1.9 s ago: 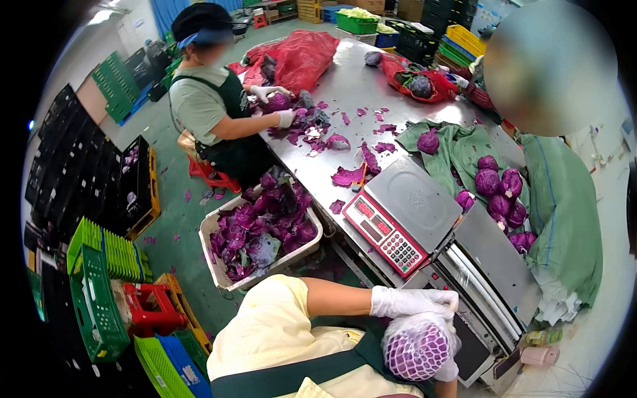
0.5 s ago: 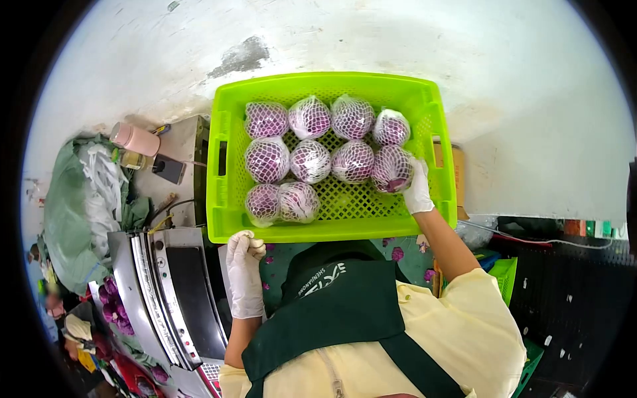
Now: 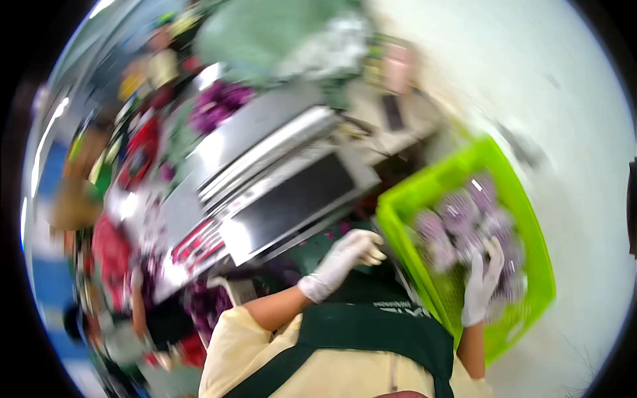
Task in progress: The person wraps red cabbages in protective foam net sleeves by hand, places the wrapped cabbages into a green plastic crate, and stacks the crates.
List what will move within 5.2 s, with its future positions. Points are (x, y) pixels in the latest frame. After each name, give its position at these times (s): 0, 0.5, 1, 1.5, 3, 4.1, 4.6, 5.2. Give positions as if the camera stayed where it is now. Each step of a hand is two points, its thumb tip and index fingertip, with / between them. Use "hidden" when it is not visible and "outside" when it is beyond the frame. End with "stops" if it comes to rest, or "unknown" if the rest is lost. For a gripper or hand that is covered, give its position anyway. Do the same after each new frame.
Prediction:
red cabbage: (199, 103) (199, 103) (197, 104) (169, 139) (174, 201) stops
white foam net sleeve: hidden hidden hidden hidden hidden (334, 64) (234, 175) (183, 252)
left hand: (366, 238)/(377, 241) (173, 194)/(179, 186) (200, 104)/(179, 96) (163, 138)/(158, 138) (142, 236)/(146, 234) (161, 215)/(166, 211) (189, 177)/(192, 173) (152, 215)/(151, 217)
right hand: (479, 259)/(486, 244) (363, 166)/(374, 162) (371, 167)/(375, 170) (370, 167)/(376, 170) (343, 100)/(344, 94) (300, 58)/(301, 55) (210, 181)/(219, 189) (166, 214)/(164, 205)

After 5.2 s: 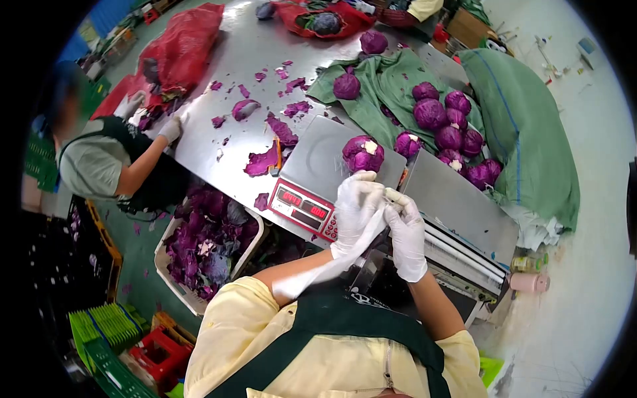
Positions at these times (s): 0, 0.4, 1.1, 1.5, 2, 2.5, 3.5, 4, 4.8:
red cabbage: (363, 156) (363, 156) (365, 227) (438, 265) (482, 234) (488, 233) stops
red cabbage: (346, 87) (346, 87) (346, 87) (346, 87) (349, 84) (348, 72) (327, 159) (336, 163) (335, 158)
white foam net sleeve: (343, 254) (359, 190) (362, 223) (436, 263) (482, 233) (488, 232) stops
left hand: (380, 190)/(375, 186) (346, 169)/(344, 165) (337, 173)/(380, 189) (438, 232)/(435, 206) (369, 93)/(344, 68) (360, 79)/(341, 60) (353, 158)/(327, 138) (355, 160)/(334, 143) (481, 277)/(478, 259)
right hand: (387, 208)/(390, 189) (391, 183)/(392, 171) (405, 213)/(392, 213) (474, 243)/(449, 227) (496, 212)/(495, 203) (509, 218)/(513, 209) (537, 276)/(535, 271) (533, 237)/(536, 228) (482, 279)/(480, 270)

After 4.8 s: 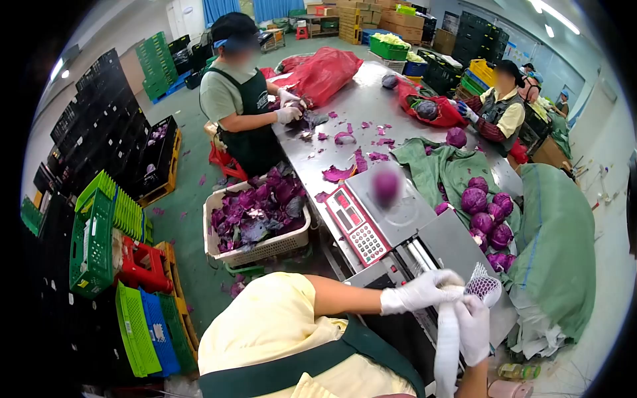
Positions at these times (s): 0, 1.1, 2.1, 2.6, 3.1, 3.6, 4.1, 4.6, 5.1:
red cabbage: (385, 185) (385, 185) (359, 239) (430, 285) (466, 265) stops
white foam net sleeve: (448, 338) (381, 218) (365, 229) (433, 285) (469, 264) stops
clear cling film sheet: hidden hidden hidden hidden hidden (440, 307) (440, 307) (448, 306) (473, 280)
left hand: (455, 288)/(459, 277) (374, 207)/(378, 216) (365, 191)/(383, 208) (430, 275)/(437, 240) (481, 246)/(470, 247) (481, 249)/(477, 255) (448, 252)/(461, 243) (431, 268)/(438, 277) (460, 244)/(482, 254)
right hand: (459, 308)/(460, 299) (412, 202)/(411, 204) (401, 218)/(393, 220) (461, 280)/(458, 266) (502, 282)/(508, 272) (502, 284)/(495, 281) (498, 327)/(510, 315) (474, 341)/(475, 341) (497, 310)/(498, 291)

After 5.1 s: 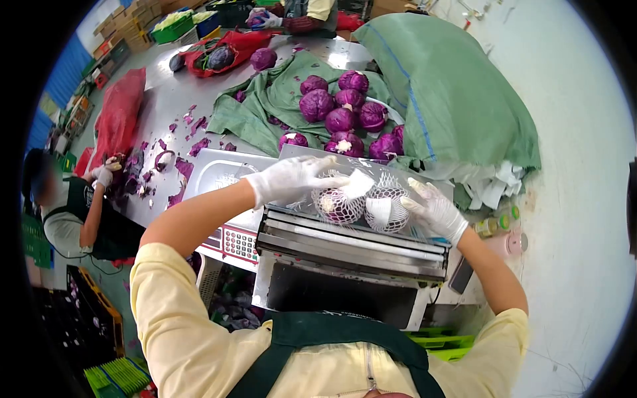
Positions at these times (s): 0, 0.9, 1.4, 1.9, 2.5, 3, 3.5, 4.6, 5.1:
red cabbage: (387, 209) (395, 216) (395, 194) (365, 316) (361, 309) (338, 333) (322, 358) outside outside
red cabbage: (338, 200) (344, 211) (349, 179) (323, 309) (316, 303) (292, 329) (277, 341) outside hidden
white foam net sleeve: (387, 207) (396, 216) (396, 194) (365, 315) (361, 308) (338, 333) (322, 357) outside outside
white foam net sleeve: (340, 198) (344, 211) (349, 179) (324, 307) (316, 302) (292, 329) (278, 342) outside hidden
clear cling film sheet: (364, 199) (367, 216) (374, 192) (345, 302) (339, 302) (315, 331) (296, 346) outside outside
left hand: (313, 183)/(346, 177) (320, 192)/(349, 187) (348, 200)/(351, 163) (325, 286)/(332, 303) (273, 302)/(278, 306) (263, 316)/(270, 319) (299, 328)/(309, 325) outside outside
right hand: (417, 211)/(400, 197) (429, 228)/(425, 215) (406, 227)/(412, 183) (385, 304)/(366, 311) (405, 320)/(396, 324) (373, 337)/(369, 342) (322, 353)/(295, 340) outside outside

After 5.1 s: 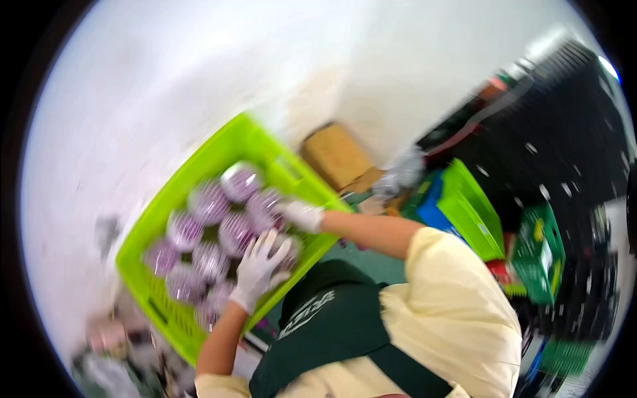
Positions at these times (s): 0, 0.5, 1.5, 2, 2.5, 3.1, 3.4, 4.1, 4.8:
red cabbage: (284, 252) (290, 244) (301, 230) (301, 230) hidden hidden hidden hidden hidden
white foam net sleeve: (284, 252) (290, 244) (301, 230) (301, 230) hidden hidden hidden hidden hidden
clear cling film sheet: (276, 257) (280, 252) (288, 242) (288, 242) hidden hidden hidden hidden hidden
left hand: (288, 273)/(287, 242) (307, 256)/(304, 235) (219, 228)/(195, 205) (255, 217)/(243, 184) (378, 207)/(382, 175) (472, 244)/(471, 238) (480, 239)/(480, 228) (489, 226)/(484, 212) (471, 187)/(457, 183)
right hand: (278, 212)/(275, 208) (275, 215)/(286, 195) (341, 203)/(337, 203) (343, 203)/(341, 205) (358, 218)/(358, 212) (488, 269)/(483, 268) (500, 278)/(494, 276) (503, 295)/(500, 294) (497, 230)/(488, 230)

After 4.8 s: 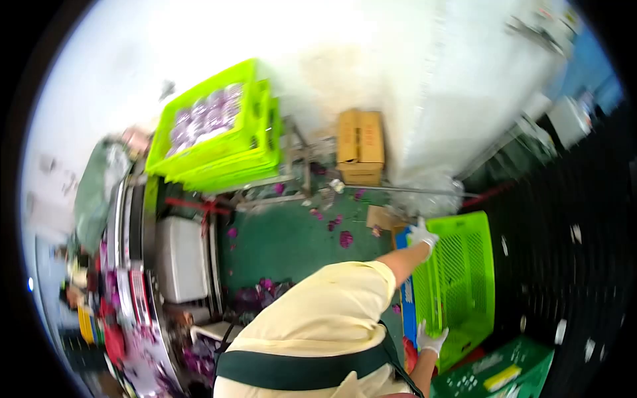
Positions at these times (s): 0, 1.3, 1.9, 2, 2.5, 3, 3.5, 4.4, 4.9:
lime green plastic crate: (456, 284) (207, 150) (174, 112) (176, 107) (180, 109) (179, 116) stops
left hand: (437, 236)/(418, 217) (169, 248)/(148, 219) (154, 177)/(164, 169) (154, 163)/(165, 156) (153, 138)/(163, 139) (156, 134)/(171, 135) (166, 134)/(178, 138) (145, 137)/(157, 138) (147, 137)/(161, 138)
right hand: (444, 329)/(436, 319) (288, 223)/(325, 165) (152, 54)/(140, 55) (158, 54)/(146, 55) (171, 65)/(165, 62) (171, 73)/(165, 72) (169, 81)/(165, 78) (227, 60)/(236, 62) (224, 62)/(233, 63)

